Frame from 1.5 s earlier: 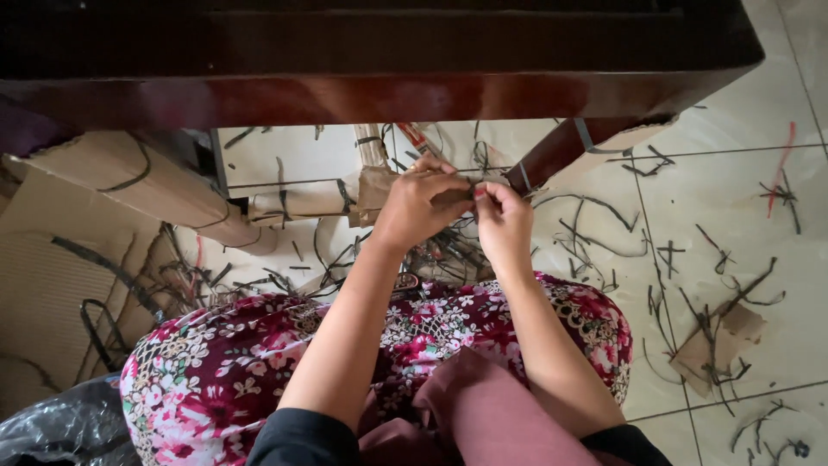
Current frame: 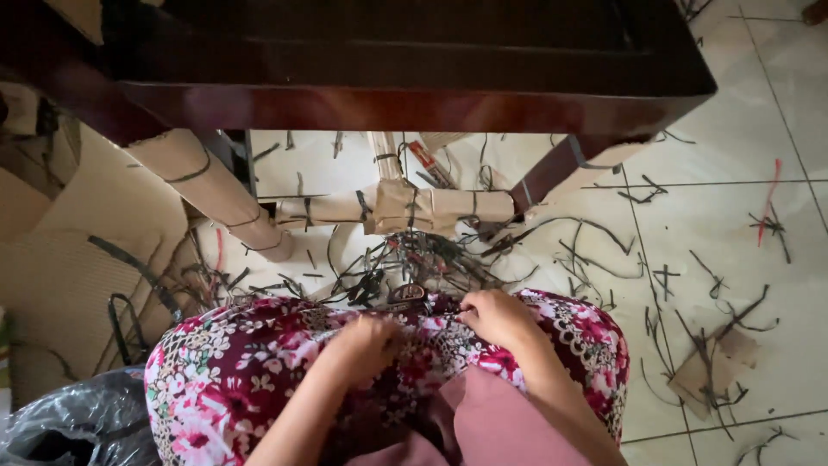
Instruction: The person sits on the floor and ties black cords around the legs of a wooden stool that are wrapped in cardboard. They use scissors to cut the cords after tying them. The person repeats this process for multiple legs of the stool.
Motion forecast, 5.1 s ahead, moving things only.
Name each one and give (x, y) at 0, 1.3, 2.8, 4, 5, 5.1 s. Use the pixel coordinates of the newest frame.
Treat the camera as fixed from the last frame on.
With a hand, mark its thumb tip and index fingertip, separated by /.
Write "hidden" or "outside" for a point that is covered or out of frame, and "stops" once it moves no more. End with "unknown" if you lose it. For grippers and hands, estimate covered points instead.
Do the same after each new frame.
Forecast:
black-handled scissors: (409, 287) (396, 286) (522, 295) (488, 287) (451, 270) (443, 270)
left hand: (392, 341)/(393, 349) (404, 341)/(400, 334) (486, 229)/(487, 228) (453, 245)/(464, 237) (397, 356)/(397, 359) (402, 353)/(403, 357)
right hand: (464, 317)/(464, 315) (429, 291)/(430, 277) (544, 327)/(502, 350) (511, 321)/(508, 354) (467, 285)/(480, 288) (476, 289)/(485, 288)

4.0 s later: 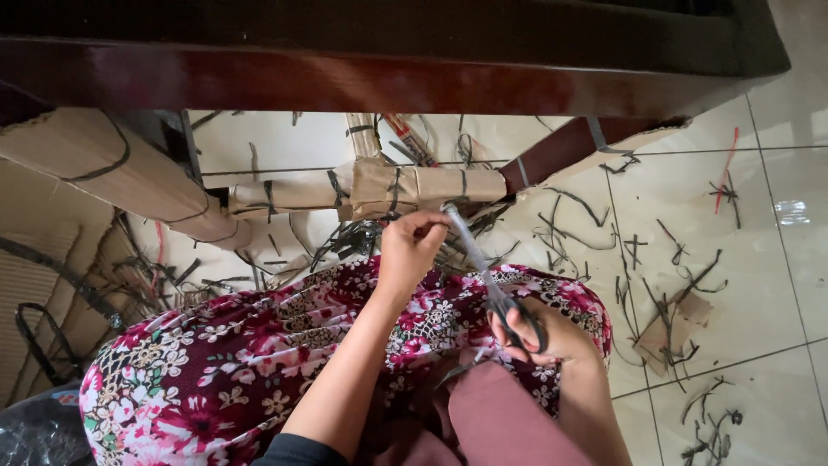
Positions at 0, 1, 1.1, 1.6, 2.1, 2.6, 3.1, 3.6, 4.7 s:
dark wooden chair with cardboard-wrapped legs: (382, 71) (382, 71) (382, 71) (382, 71) (377, 4) (374, 9) (371, 25) (332, 20) outside
black-handled scissors: (494, 287) (442, 261) (432, 260) (370, 309) stops
left hand: (441, 230)/(452, 221) (378, 345)/(377, 347) (383, 341)/(383, 344) (356, 324)/(342, 324) (280, 258)/(181, 225) (270, 269)/(204, 219) (251, 266)/(172, 203) (182, 220)/(98, 155) (113, 317)/(99, 311)
right hand: (503, 309)/(497, 340) (448, 265)/(461, 267) (456, 268)/(465, 266) (440, 255)/(450, 254) (512, 196)/(519, 176) (499, 200)/(513, 185) (501, 221)/(512, 213) (463, 275)/(472, 260) (130, 309)/(135, 314)

